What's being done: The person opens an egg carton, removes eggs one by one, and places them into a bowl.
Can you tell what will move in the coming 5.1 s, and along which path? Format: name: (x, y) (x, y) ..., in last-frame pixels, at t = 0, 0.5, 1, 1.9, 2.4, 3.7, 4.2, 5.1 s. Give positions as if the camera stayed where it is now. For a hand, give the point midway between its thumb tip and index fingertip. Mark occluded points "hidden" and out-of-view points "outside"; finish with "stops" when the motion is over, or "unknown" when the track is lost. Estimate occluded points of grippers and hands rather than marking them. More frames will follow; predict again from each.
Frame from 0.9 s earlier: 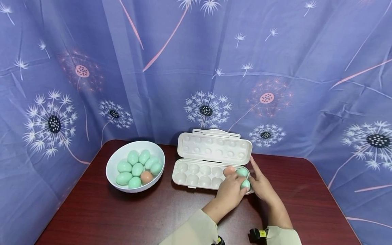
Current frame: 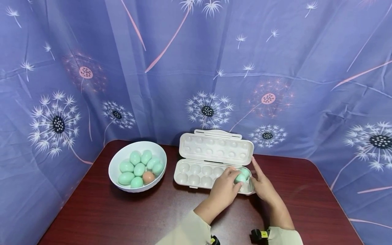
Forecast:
mint green egg: (240, 179) (225, 173) (206, 165) (165, 153) (149, 156) (148, 163) (147, 162) hidden
left hand: (244, 178) (229, 171) (209, 164) (167, 150) (150, 152) (151, 162) (150, 160) (162, 153)

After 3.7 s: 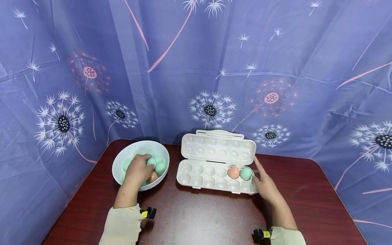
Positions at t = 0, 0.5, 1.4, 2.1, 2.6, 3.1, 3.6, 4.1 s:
left hand: (154, 161) (153, 160) (165, 153) (190, 157) (207, 162) (221, 167) (230, 170) (236, 172)

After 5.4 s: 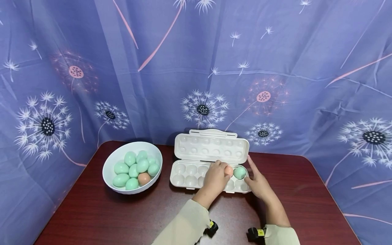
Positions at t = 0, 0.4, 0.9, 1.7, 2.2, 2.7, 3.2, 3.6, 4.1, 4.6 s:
brown egg: (228, 171) (228, 171) (228, 169) (220, 165) (210, 164) (194, 162) (180, 160) (160, 154) (143, 152) (129, 155)
left hand: (231, 172) (231, 171) (232, 169) (223, 165) (214, 163) (197, 162) (183, 158) (163, 152) (145, 149) (130, 152)

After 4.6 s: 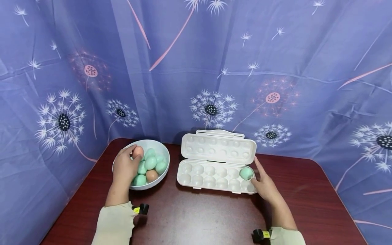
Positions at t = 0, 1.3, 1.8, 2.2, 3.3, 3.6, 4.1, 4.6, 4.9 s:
left hand: (139, 149) (138, 152) (139, 150) (152, 149) (201, 159) (214, 161) (231, 165) (243, 171) (250, 173)

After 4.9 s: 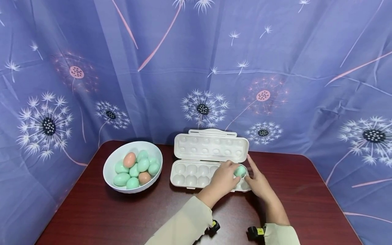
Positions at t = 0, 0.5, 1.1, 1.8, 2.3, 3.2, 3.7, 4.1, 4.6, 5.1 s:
mint green egg: (239, 171) (241, 171) (242, 172) (241, 170) (237, 169) (215, 165) (194, 165) (175, 163) (147, 157) (131, 161)
left hand: (243, 172) (245, 172) (244, 173) (243, 171) (240, 169) (219, 166) (197, 164) (179, 162) (150, 156) (132, 160)

